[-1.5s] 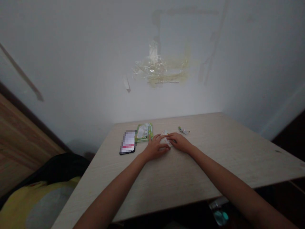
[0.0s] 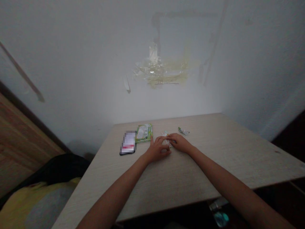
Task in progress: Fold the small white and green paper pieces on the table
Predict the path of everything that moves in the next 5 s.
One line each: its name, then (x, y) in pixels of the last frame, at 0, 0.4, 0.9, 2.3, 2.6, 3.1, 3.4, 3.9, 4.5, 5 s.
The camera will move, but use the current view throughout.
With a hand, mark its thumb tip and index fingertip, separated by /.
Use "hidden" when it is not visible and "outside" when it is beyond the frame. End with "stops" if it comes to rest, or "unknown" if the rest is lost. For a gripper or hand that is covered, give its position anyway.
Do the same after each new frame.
left hand: (169, 153)/(169, 152) (168, 149)/(169, 148) (168, 152)/(169, 150) (165, 143)/(164, 144) (164, 140)/(164, 140) (163, 141)/(163, 139) (162, 139)/(162, 138) (160, 137)/(161, 135) (161, 138)/(161, 136) (161, 137)/(161, 138)

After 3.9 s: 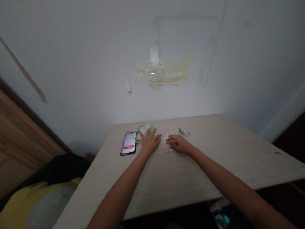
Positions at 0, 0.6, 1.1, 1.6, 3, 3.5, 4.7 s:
left hand: (161, 138)/(162, 135) (161, 139)/(162, 137) (161, 138)/(162, 138) (163, 139)/(163, 140) (168, 149)/(167, 151) (170, 152)/(170, 153) (168, 149)/(168, 150)

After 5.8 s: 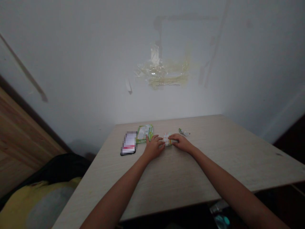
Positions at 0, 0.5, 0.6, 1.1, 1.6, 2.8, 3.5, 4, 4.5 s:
left hand: (165, 145)/(166, 144) (163, 145)/(165, 145) (163, 144)/(165, 145) (162, 143)/(164, 143) (162, 142)/(164, 143) (162, 141)/(161, 142) (160, 143)/(165, 135) (162, 145)/(164, 144) (165, 152)/(165, 143)

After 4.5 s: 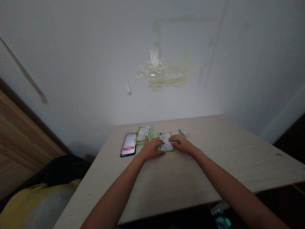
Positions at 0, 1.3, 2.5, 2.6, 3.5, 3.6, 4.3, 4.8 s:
left hand: (164, 153)/(164, 144) (161, 143)/(159, 130) (164, 145)/(164, 142) (164, 146)/(164, 142) stops
right hand: (172, 144)/(169, 141) (171, 142)/(170, 129) (169, 147)/(166, 144) (169, 147)/(166, 144) (168, 146)/(166, 146) (168, 146)/(167, 146) (170, 144)/(169, 143) (168, 143)/(169, 141)

